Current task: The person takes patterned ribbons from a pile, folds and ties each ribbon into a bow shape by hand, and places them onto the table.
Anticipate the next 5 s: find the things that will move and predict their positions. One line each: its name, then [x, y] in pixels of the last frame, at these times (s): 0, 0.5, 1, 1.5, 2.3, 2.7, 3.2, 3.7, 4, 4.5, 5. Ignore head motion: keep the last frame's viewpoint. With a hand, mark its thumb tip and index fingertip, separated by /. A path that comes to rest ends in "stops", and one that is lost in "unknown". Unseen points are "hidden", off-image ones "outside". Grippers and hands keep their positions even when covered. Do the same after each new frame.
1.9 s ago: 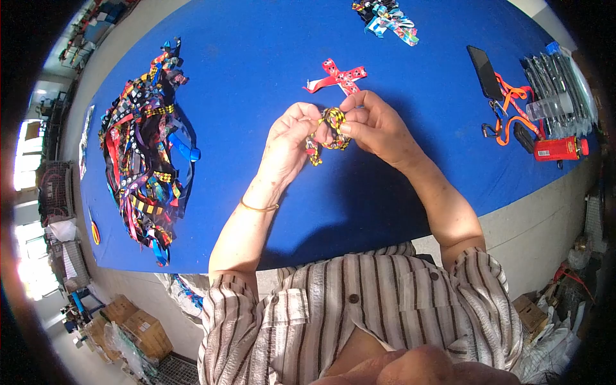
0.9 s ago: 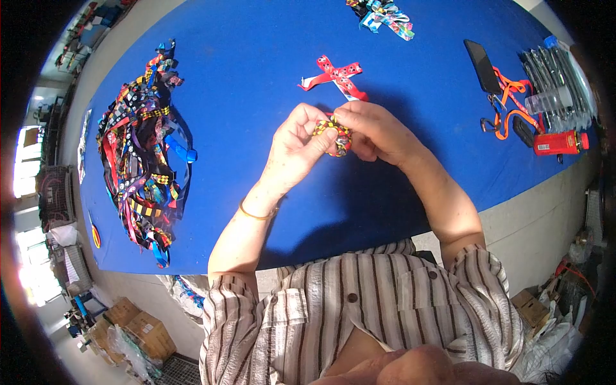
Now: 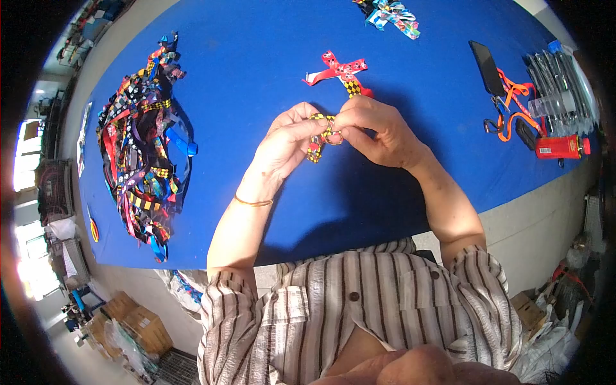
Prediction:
yellow and black checkered ribbon: [323, 128] [325, 124] [329, 119] [337, 125] [343, 118] [341, 110] [336, 111] [332, 119] [322, 123] [333, 123] [334, 124]
left hand: [323, 118]/[319, 119] [330, 130]/[313, 125] [331, 123]/[316, 124] [328, 129]/[325, 132] [336, 133]/[333, 131] [336, 125]/[333, 120] [324, 119]/[332, 104] [321, 115]/[323, 104] [311, 108]/[314, 107] [327, 118]/[320, 115] [320, 115]/[313, 114]
right hand: [345, 129]/[341, 127] [341, 126]/[341, 114] [339, 121]/[343, 110] [343, 111]/[334, 121] [352, 101]/[350, 106] [355, 97]/[358, 100] [351, 107]/[356, 101] [350, 109]/[356, 105] [344, 115]/[348, 112] [352, 102]/[354, 101] [346, 111]/[344, 111]

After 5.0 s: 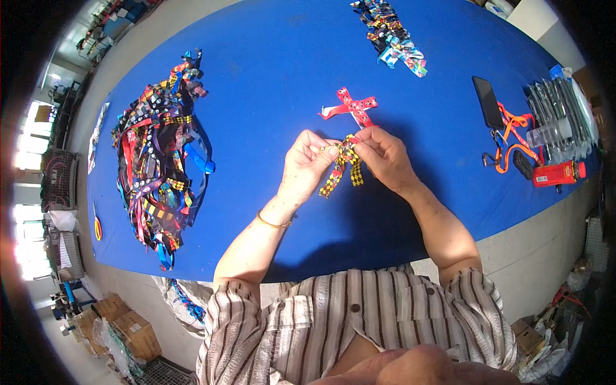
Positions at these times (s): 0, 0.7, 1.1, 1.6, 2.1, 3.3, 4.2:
left hand: [334, 148]/[328, 147] [340, 151]/[333, 148] [335, 147]/[331, 148] [335, 143]/[334, 140] [346, 158]/[334, 141] [333, 149]/[337, 144] [345, 157]/[347, 153]

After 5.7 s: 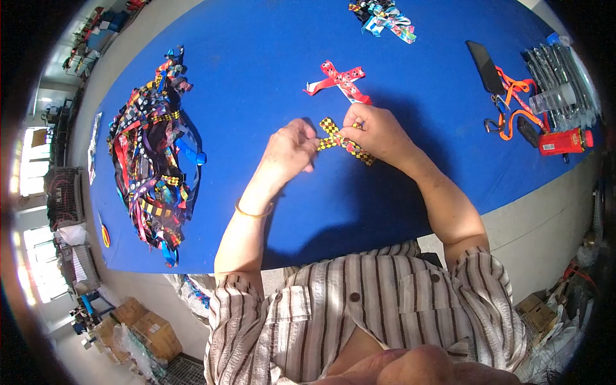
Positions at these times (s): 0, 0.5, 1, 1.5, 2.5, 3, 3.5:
yellow and black checkered ribbon: [340, 141] [337, 139] [336, 140] [336, 130] [339, 78] stops
left hand: [317, 142]/[313, 140] [339, 167]/[344, 140] [342, 169]/[344, 140] [340, 164]/[339, 139] [340, 168]/[343, 142] stops
right hand: [345, 131]/[353, 126] [355, 123]/[357, 115] [350, 118]/[354, 112] [344, 124]/[350, 120] [349, 67]/[355, 63] [456, 121]/[458, 120] [561, 140]/[577, 163]

